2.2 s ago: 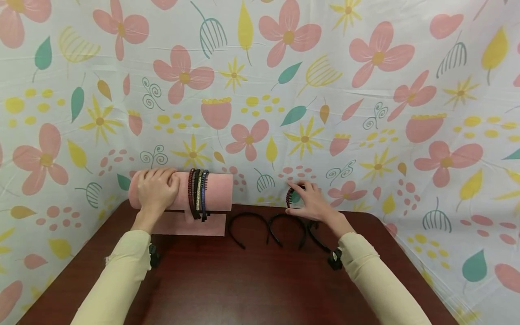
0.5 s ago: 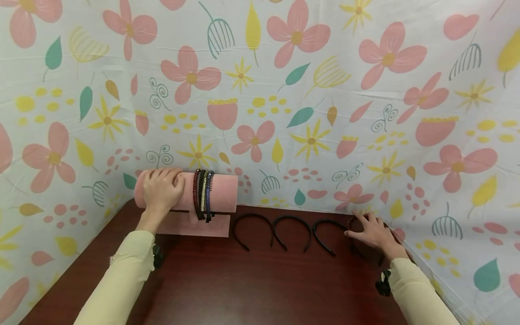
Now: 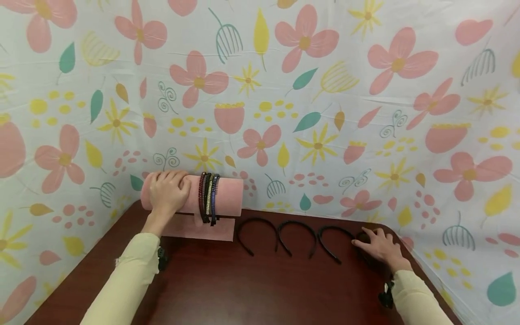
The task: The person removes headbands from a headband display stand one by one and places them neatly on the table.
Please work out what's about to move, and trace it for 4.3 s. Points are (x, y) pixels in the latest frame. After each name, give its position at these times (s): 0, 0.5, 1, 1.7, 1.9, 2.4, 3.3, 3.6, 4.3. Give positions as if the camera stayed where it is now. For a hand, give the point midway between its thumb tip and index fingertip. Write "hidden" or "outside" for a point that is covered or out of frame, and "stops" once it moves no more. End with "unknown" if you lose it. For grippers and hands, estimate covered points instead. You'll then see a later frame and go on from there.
dark red-trimmed toothed headband: (366, 244) (370, 246) (374, 245) (376, 242) (377, 242) stops
right hand: (367, 235) (368, 234) (369, 235) (367, 234) (369, 237) (363, 232) (329, 216) (320, 210) (296, 204)

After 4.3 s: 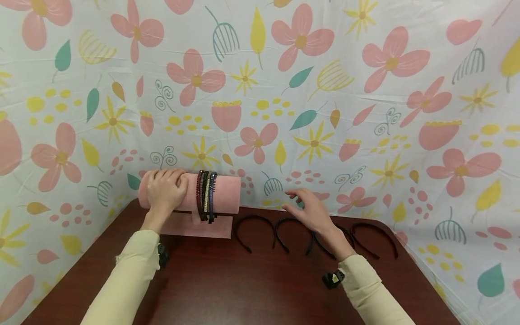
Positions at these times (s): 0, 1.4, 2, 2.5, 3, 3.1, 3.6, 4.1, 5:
blue beaded headband: (211, 195) (211, 195) (211, 195) (211, 195) (211, 192) (213, 192) (223, 192) (235, 192) (244, 220)
right hand: (293, 201) (246, 187) (231, 186) (223, 186) (219, 187) (220, 187) (228, 187) (240, 188) (250, 216)

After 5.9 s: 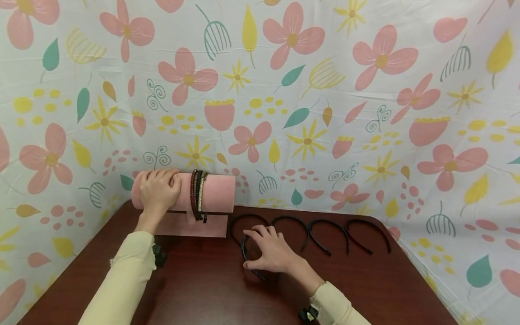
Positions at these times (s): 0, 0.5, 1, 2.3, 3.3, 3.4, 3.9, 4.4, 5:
blue beaded headband: (249, 253) (254, 263) (256, 266) stops
right hand: (252, 247) (253, 258) (249, 259) (251, 236) (239, 208) (236, 206) (224, 202) (215, 202) (209, 202)

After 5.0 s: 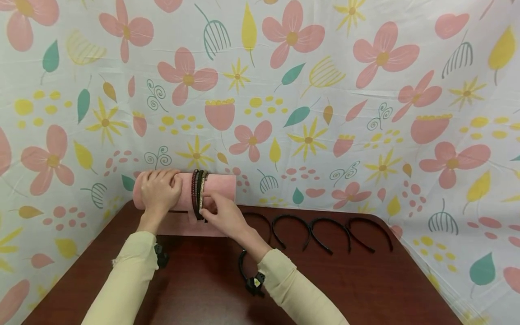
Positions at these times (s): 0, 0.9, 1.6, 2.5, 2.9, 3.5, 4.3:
gold beaded headband: (202, 192) (203, 191) (218, 192) (242, 191) (254, 197) (276, 209) (293, 235)
right hand: (210, 202) (208, 201) (224, 204) (257, 206) (269, 212) (283, 227) (297, 252)

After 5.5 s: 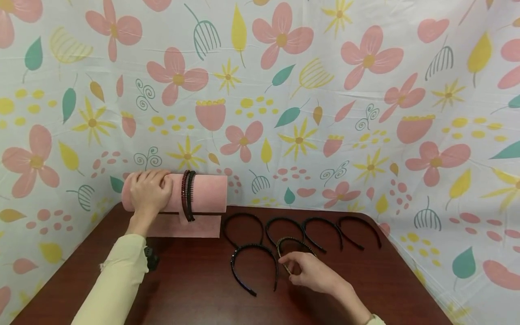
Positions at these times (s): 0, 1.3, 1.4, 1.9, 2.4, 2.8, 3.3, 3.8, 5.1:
gold beaded headband: (295, 255) (301, 255) (301, 255) (299, 255) (297, 260) (298, 260) (299, 259) (299, 259) (307, 260)
right hand: (293, 269) (293, 272) (293, 273) (291, 273) (283, 257) (290, 243) (297, 239) (298, 241) (280, 222)

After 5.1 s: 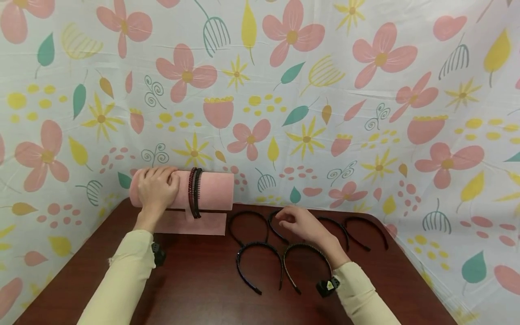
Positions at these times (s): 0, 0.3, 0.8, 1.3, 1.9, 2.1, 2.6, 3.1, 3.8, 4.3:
black toothed headband: (196, 191) (196, 191) (196, 191) (196, 191) (196, 191) (196, 191) (195, 190) (199, 191) (212, 191) (225, 190)
right hand: (286, 222) (277, 213) (261, 200) (244, 189) (212, 179) (202, 179) (196, 184) (203, 187) (214, 187) (228, 187)

